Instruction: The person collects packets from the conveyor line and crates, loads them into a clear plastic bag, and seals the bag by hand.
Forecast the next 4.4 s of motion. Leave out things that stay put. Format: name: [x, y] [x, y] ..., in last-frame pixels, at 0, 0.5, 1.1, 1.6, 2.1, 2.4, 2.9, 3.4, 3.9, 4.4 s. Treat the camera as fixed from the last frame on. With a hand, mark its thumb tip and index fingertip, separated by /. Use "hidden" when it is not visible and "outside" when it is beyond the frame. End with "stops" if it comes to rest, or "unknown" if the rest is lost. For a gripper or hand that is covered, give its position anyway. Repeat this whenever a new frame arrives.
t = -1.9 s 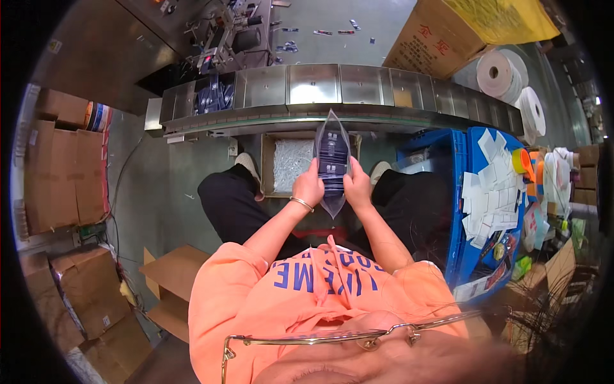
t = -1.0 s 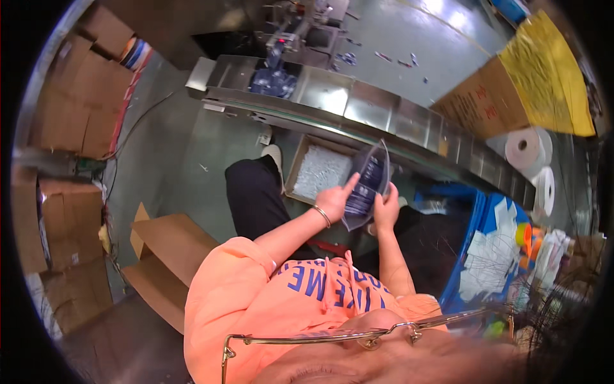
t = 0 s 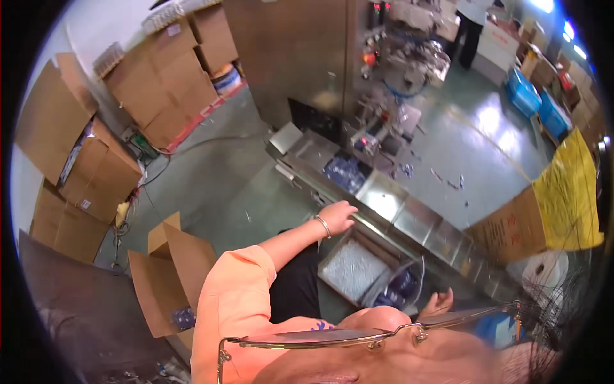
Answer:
left hand: [351, 223]/[355, 211] [313, 161]/[318, 158] [323, 169]/[328, 166] [323, 162]/[331, 157] [319, 165]/[328, 158] [329, 159]/[331, 158] [339, 138]/[335, 157] [348, 141]/[352, 164] [337, 140]/[349, 161] [354, 158]/[352, 169]
right hand: [435, 295]/[448, 288] [389, 230]/[391, 217] [372, 231]/[373, 219] [339, 180]/[341, 174] [360, 159]/[363, 160] [374, 162]/[366, 168] [359, 158]/[350, 169] [354, 160]/[356, 176] [361, 162]/[343, 171] [356, 159]/[343, 164]

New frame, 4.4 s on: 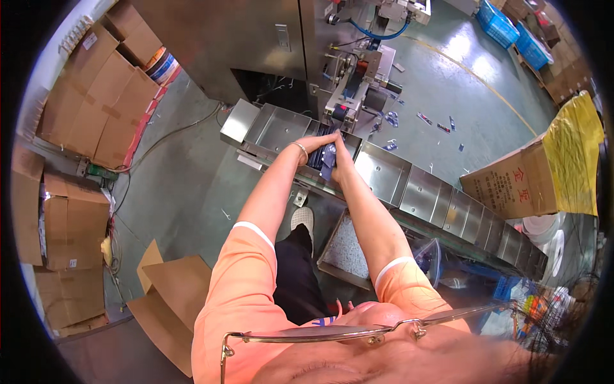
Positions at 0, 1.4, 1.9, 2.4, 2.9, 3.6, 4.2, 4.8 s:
bunch of dark blue packets: [323, 154] [419, 283] [411, 274] [417, 275] [417, 285] hidden hidden hidden
single dark blue packet: hidden [372, 174] [372, 174] [372, 174] [372, 174] [372, 174] [369, 172] [388, 169]
left hand: [338, 134]/[338, 145] [411, 255]/[414, 261] [407, 266]/[411, 269] [409, 292]/[407, 282] [395, 247]/[391, 242] [324, 230]/[323, 227] stops
right hand: [339, 131]/[323, 137] [411, 257]/[405, 258] [404, 265]/[407, 241] [420, 275]/[419, 251] [427, 274]/[436, 260] [448, 257]/[459, 243] [371, 184]/[378, 165] [386, 173]/[391, 175]

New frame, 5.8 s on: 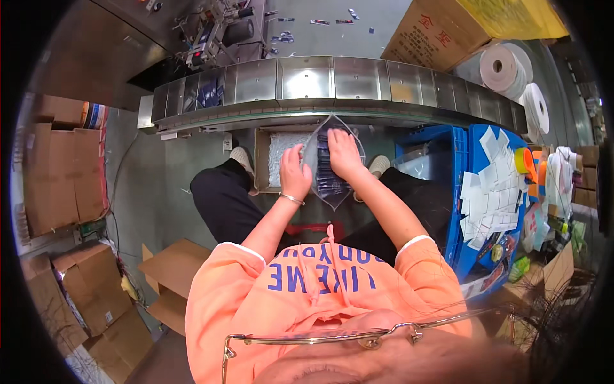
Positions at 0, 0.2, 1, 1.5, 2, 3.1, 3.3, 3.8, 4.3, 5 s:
clear plastic zip bag of packets: [332, 163] [332, 163] [334, 164] [332, 159] [334, 162] [334, 166] [386, 196] [386, 207] [371, 212] [322, 314]
left hand: [305, 165]/[304, 149] [338, 146]/[344, 136] [305, 143]/[316, 145] [327, 174]/[348, 144] [329, 176]/[325, 137] [299, 165]/[300, 163] [308, 159]/[328, 164] [327, 181]/[346, 181] [257, 171]/[293, 157] [259, 316]/[236, 294]
right hand: [333, 148]/[331, 131] [332, 155]/[330, 140] [360, 140]/[343, 140] [356, 178]/[362, 163] [355, 174]/[366, 155] [346, 165]/[348, 150] [440, 204]/[452, 176] [447, 219]/[457, 196] [468, 248]/[464, 203] [398, 319]/[400, 310]

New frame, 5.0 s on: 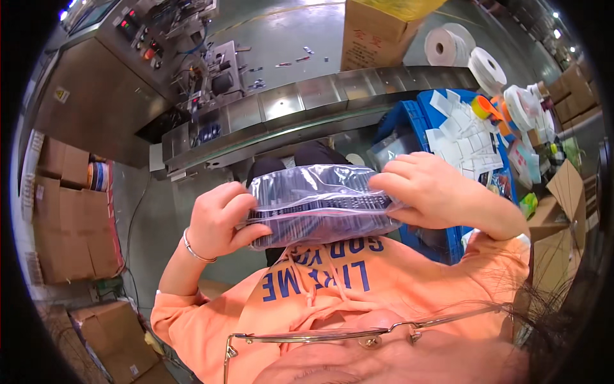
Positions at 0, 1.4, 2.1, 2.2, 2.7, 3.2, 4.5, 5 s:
clear plastic zip bag of packets: [321, 205] [342, 201] [326, 199] stops
left hand: [274, 233]/[253, 209] [384, 165]/[379, 160] [378, 143]/[376, 136] [380, 140]/[373, 133] [377, 134]/[372, 128] [359, 141]/[354, 135] [359, 139]/[354, 135] [350, 143]/[344, 139]
right hand: [391, 209]/[382, 186] [394, 159]/[394, 152] [387, 133]/[394, 132] [385, 131]/[390, 130] [379, 129]/[383, 129] [374, 130]/[379, 128] [368, 139]/[375, 132] [369, 139]/[375, 135]

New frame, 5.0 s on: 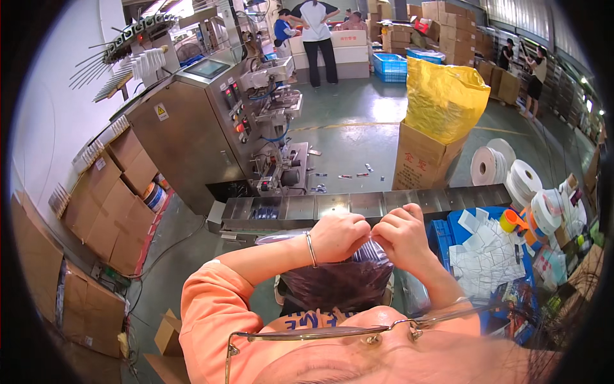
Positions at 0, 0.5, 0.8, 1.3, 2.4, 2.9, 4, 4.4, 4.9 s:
clear plastic zip bag of packets: [336, 274] [336, 272] [337, 272] [338, 271] [336, 270] [294, 274] [312, 271] [297, 273] [301, 268]
left hand: [364, 238]/[360, 234] [354, 236]/[350, 233] [351, 238]/[347, 233] [339, 238]/[336, 233] [309, 258]/[304, 255] [344, 295]/[335, 281] [275, 255]/[273, 251] [234, 247]/[233, 248] [232, 245]/[232, 245]
right hand: [378, 236]/[382, 234] [369, 236]/[375, 234] [364, 237]/[370, 236] [355, 238]/[360, 233] [378, 230]/[374, 233] [296, 276]/[290, 276] [357, 271]/[366, 265] [356, 273]/[363, 267] [374, 270]/[377, 265]

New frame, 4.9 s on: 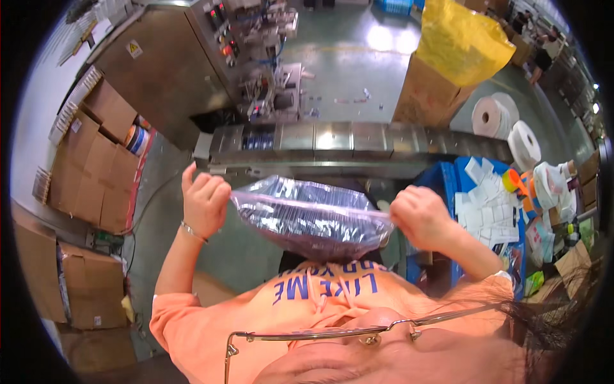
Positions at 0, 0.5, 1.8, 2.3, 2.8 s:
clear plastic zip bag of packets: [313, 217] [317, 201] [311, 207] [305, 216] [300, 214]
left hand: [226, 192]/[225, 193] [238, 167]/[244, 170] [259, 183]/[285, 183] [283, 237]/[272, 221] [288, 256]/[273, 231]
right hand: [395, 219]/[399, 215] [366, 228]/[373, 206] [343, 163]/[321, 173] [334, 216]/[336, 200] [339, 229]/[339, 205]

